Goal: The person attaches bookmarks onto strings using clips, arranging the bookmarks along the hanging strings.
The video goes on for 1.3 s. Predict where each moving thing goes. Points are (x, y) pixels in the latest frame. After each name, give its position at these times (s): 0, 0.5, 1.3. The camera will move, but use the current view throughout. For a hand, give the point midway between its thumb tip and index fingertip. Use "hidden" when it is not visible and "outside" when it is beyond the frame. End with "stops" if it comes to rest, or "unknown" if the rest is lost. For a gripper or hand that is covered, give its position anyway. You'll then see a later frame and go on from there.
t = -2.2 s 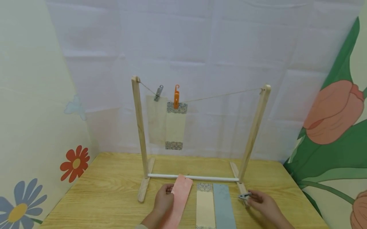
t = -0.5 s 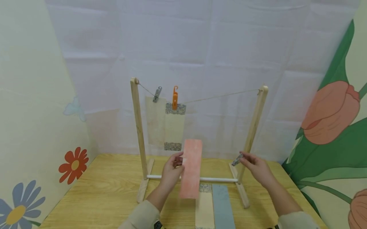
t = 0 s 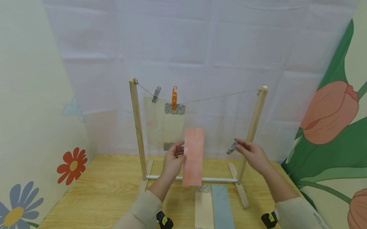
pink bookmark: (193, 156) (194, 148) (196, 137)
gray clip: (232, 148) (228, 131) (214, 99)
left hand: (179, 149) (179, 140) (180, 131)
right hand: (229, 142) (224, 126) (211, 92)

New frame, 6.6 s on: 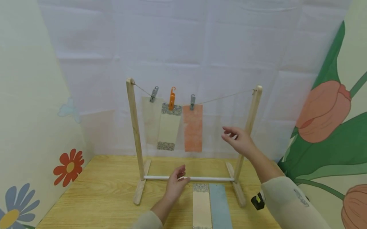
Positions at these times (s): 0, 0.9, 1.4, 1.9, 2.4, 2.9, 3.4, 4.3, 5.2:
cream bookmark with patterned ends: (202, 207) (202, 207) (202, 207) (202, 207) (202, 207) (199, 207) (196, 206) (195, 205) (192, 203)
left hand: (181, 172) (186, 190) (190, 196) (191, 200) (194, 204) (191, 205) (188, 205) (185, 207) (180, 197)
right hand: (217, 132) (226, 161) (227, 173) (227, 184) (229, 193) (232, 200) (235, 205) (238, 226) outside

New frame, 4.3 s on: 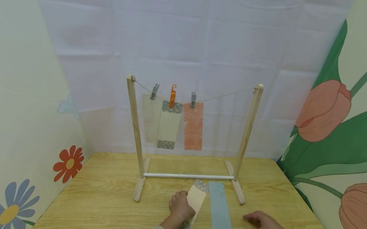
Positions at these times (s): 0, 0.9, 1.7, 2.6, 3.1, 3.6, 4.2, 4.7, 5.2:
cream bookmark with patterned ends: (194, 203) (192, 201) (190, 198) (191, 196) (192, 194) (195, 188) (202, 169) (209, 154) (213, 138)
light blue clip: hidden hidden (244, 213) (244, 194) (236, 179) (232, 169) (232, 153) (234, 137) (234, 115)
left hand: (184, 204) (179, 194) (179, 192) (180, 190) (180, 186) (183, 180) (190, 163) (195, 150) (199, 135)
right hand: (237, 223) (242, 228) (238, 205) (232, 182) (224, 175) (224, 165) (227, 148) (229, 131) (230, 110)

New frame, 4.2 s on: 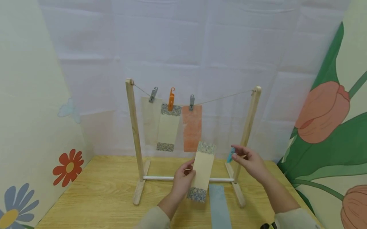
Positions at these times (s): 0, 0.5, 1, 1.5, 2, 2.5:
cream bookmark with patterned ends: (202, 172) (208, 156) (212, 140) (213, 133) stops
light blue clip: (231, 155) (233, 138) (233, 117) (229, 103) (221, 93) (217, 94)
left hand: (189, 166) (195, 152) (198, 137) (199, 131) stops
right hand: (226, 150) (228, 133) (228, 111) (225, 97) (216, 86) (211, 86)

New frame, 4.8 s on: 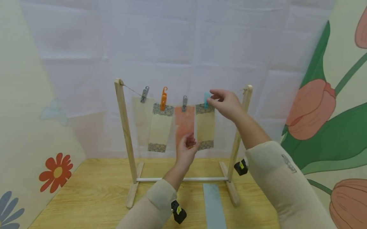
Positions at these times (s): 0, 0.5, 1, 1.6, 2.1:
left hand: (191, 139) (189, 153) (191, 166) (193, 179) (197, 189)
right hand: (203, 95) (212, 111) (222, 131) (229, 154) (232, 174)

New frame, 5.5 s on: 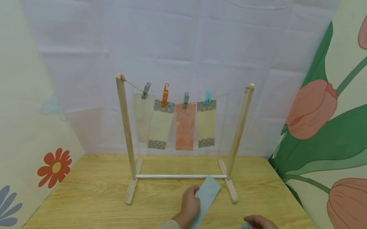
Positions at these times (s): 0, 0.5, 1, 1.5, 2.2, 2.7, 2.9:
blue-gray bookmark: (204, 201) (205, 196) (209, 189) (215, 171) (222, 150) (225, 138) (226, 135)
light blue clip: hidden (245, 201) (244, 175) (245, 149) (241, 115) (239, 95) (238, 90)
left hand: (192, 194) (193, 188) (196, 181) (201, 165) (207, 146) (209, 135) (210, 132)

